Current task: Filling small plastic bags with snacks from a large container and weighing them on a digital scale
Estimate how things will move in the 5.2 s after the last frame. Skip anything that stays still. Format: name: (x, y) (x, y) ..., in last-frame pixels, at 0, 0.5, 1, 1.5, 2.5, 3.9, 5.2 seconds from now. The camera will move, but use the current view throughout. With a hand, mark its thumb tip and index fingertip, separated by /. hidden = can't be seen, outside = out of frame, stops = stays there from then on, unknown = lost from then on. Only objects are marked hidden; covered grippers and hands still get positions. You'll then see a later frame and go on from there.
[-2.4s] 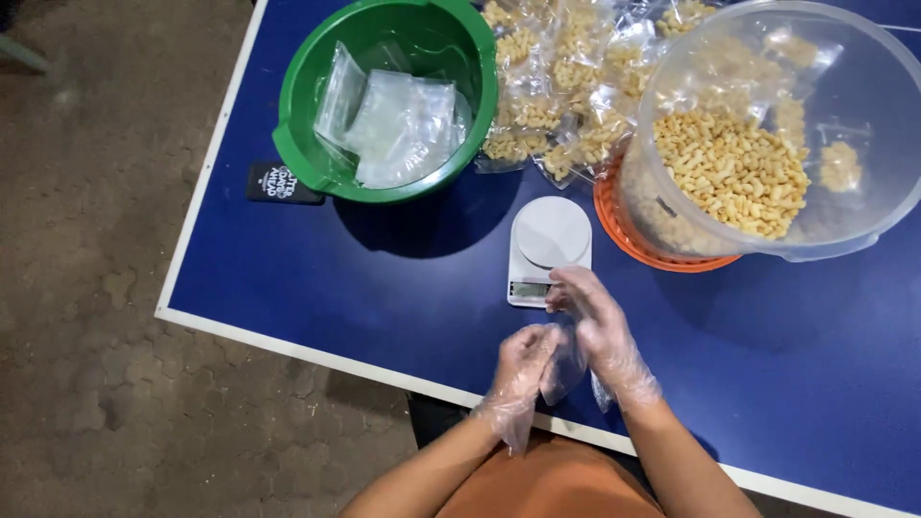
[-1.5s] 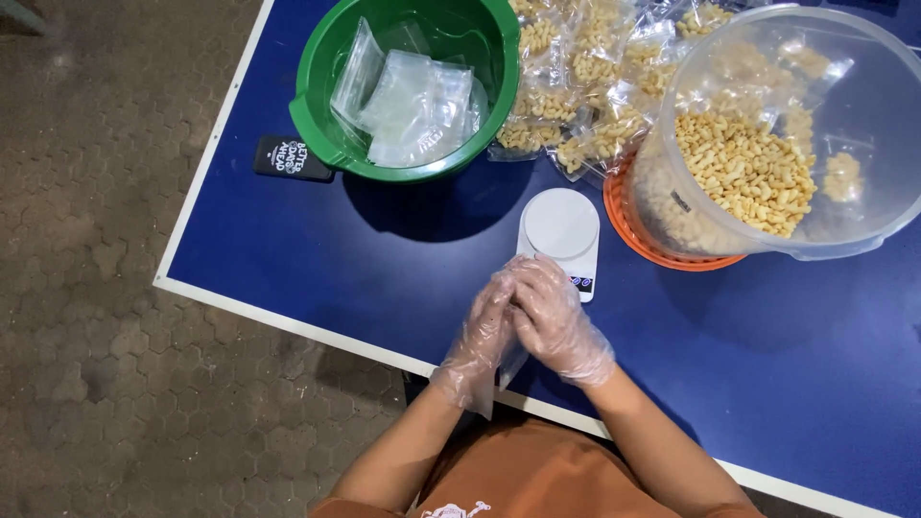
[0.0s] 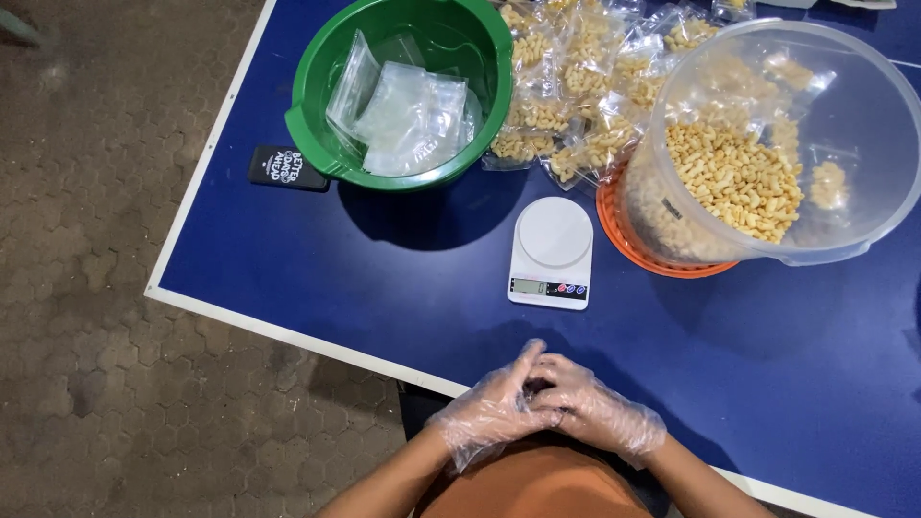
small clear plastic bag: (535, 388) (509, 352) (525, 352) (512, 323) (484, 233) (495, 234) (495, 231)
left hand: (560, 418)/(538, 340) (519, 392)/(505, 286) (544, 366)/(547, 322) (531, 335)/(535, 294) (500, 224)/(483, 199) (513, 232)/(492, 188) (512, 224)/(496, 193)
right hand: (533, 418)/(528, 417) (533, 358)/(531, 354) (524, 364)/(532, 363) (515, 377)/(493, 348) (728, 238)/(698, 195) (510, 227)/(501, 215) (718, 227)/(698, 232)

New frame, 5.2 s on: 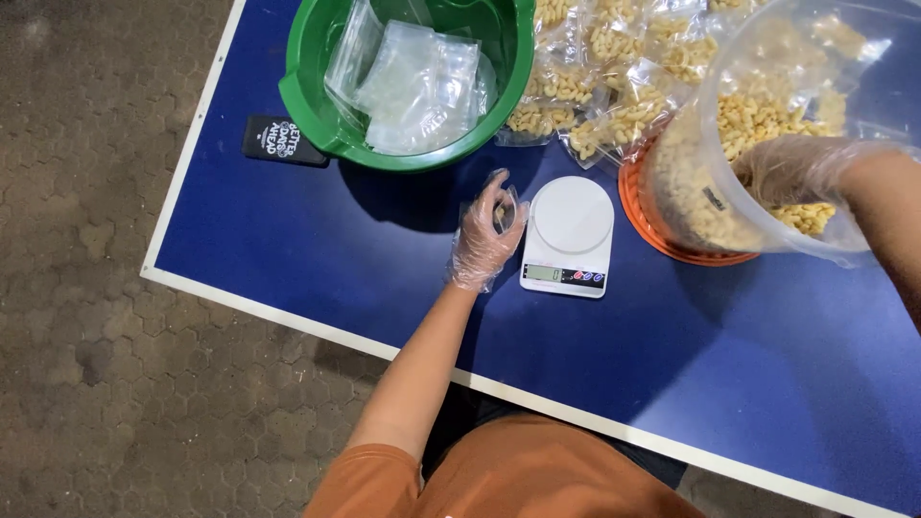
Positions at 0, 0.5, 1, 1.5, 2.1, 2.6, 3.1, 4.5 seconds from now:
left hand: (524, 207)/(507, 173) (523, 206)/(509, 172) (520, 203)/(514, 183) (520, 209)/(511, 187) (523, 205)/(515, 189) (523, 205)/(515, 189) (522, 205)/(510, 175) (523, 218)/(516, 197)
right hand: (751, 215)/(727, 218) (755, 141)/(749, 137) (712, 105)/(691, 74) (513, 213)/(507, 202) (832, 88)/(819, 83) (766, 173)/(761, 175) (758, 63)/(745, 62) (522, 220)/(507, 180)

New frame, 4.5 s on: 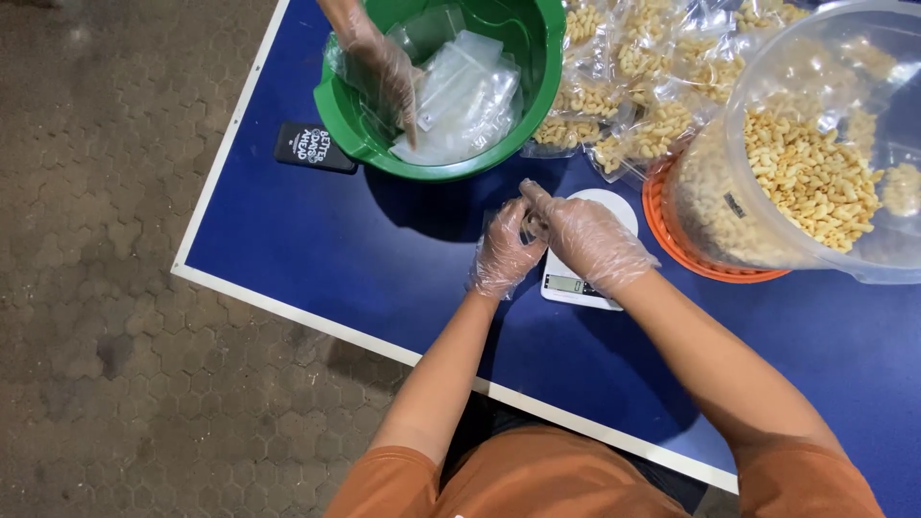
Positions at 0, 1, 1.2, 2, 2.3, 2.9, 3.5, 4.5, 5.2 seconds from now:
left hand: (545, 229)/(539, 208) (546, 219)/(541, 200) (546, 219)/(542, 199) (545, 220)/(541, 201) (547, 219)/(541, 195) (546, 225)/(539, 193) (547, 216)/(534, 190) (543, 211)/(532, 186) (542, 223)/(534, 198)
right hand: (544, 230)/(531, 191) (775, 211)/(764, 210) (789, 206)/(765, 204) (805, 99)/(816, 93) (618, 198)/(597, 178) (528, 212)/(535, 207) (563, 200)/(553, 161) (781, 178)/(764, 166) (539, 218)/(531, 210)

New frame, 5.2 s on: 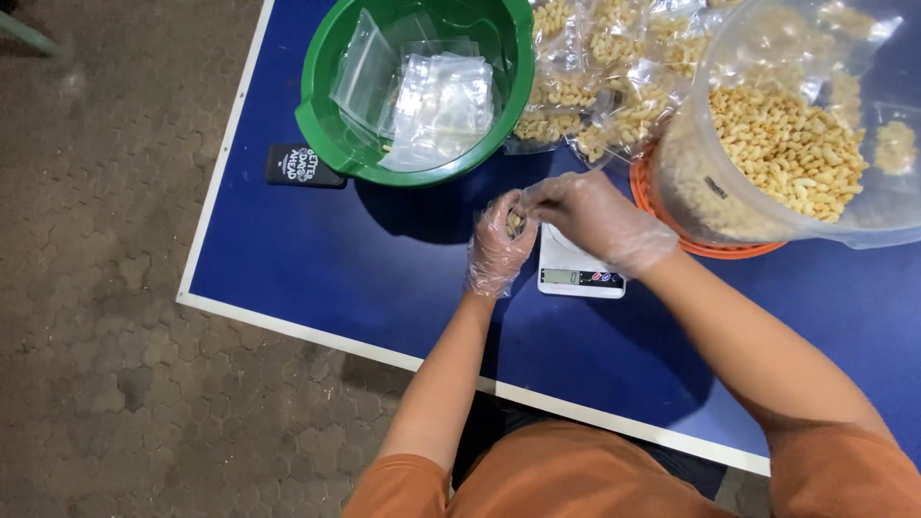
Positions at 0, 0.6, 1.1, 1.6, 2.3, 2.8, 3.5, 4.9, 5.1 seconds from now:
small clear plastic bag: (515, 222) (516, 222) (515, 223) (491, 217) (430, 307) (484, 294) (526, 328) (523, 218) (524, 215)
left hand: (532, 217)/(521, 193) (532, 215)/(520, 193) (532, 214)/(524, 191) (507, 203)/(499, 184) (440, 288)/(425, 276) (497, 285)/(491, 272) (547, 324)/(534, 307) (534, 209)/(525, 195) (535, 210)/(526, 193)
right hand: (527, 213)/(517, 206) (531, 209)/(506, 157) (521, 208)/(491, 144) (514, 343)/(496, 333) (438, 246)/(431, 222) (511, 316)/(498, 314) (542, 345)/(541, 338) (800, 185)/(763, 182) (801, 110)/(787, 95)

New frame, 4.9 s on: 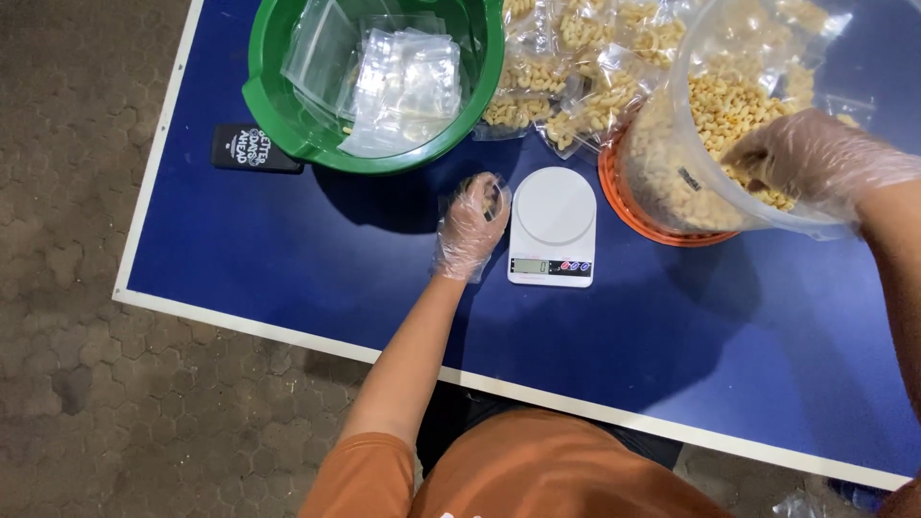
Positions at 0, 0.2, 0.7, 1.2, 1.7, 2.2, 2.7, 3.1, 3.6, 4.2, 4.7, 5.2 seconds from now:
right hand: (760, 171)/(726, 168) (765, 97)/(753, 81) (505, 211)/(485, 191) (574, 142)/(557, 103) (719, 167)/(664, 120) (691, 121)/(704, 128) (721, 62)/(714, 40) (732, 110)/(717, 96) (526, 207)/(502, 192) (511, 186)/(493, 126) (746, 105)/(756, 100) (744, 136)/(744, 155)

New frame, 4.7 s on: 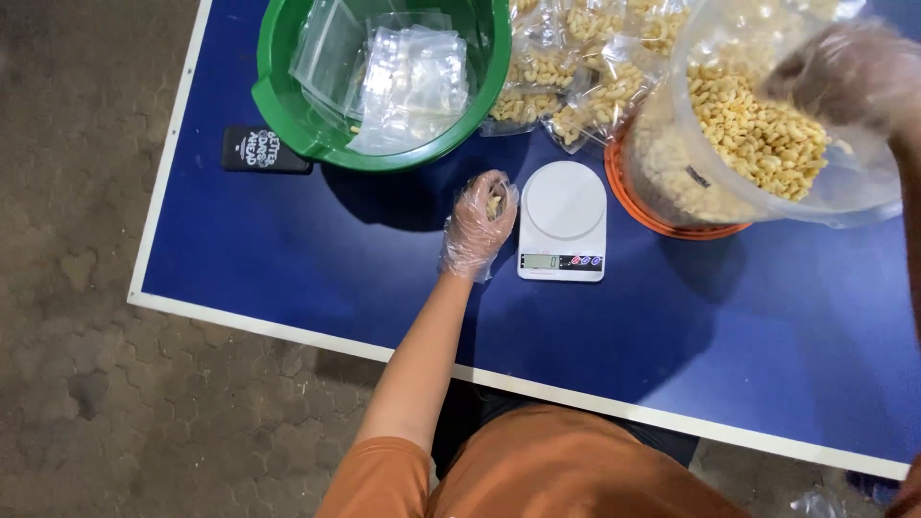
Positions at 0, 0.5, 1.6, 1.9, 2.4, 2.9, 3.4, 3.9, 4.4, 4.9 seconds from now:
right hand: (753, 93)/(764, 88) (752, 125)/(752, 144) (492, 176)/(501, 167) (506, 161)/(479, 136) (687, 24)/(691, 32) (714, 198)/(728, 205) (699, 78)/(676, 69) (552, 168)/(544, 158) (696, 190)/(703, 215) (732, 211)/(742, 227)

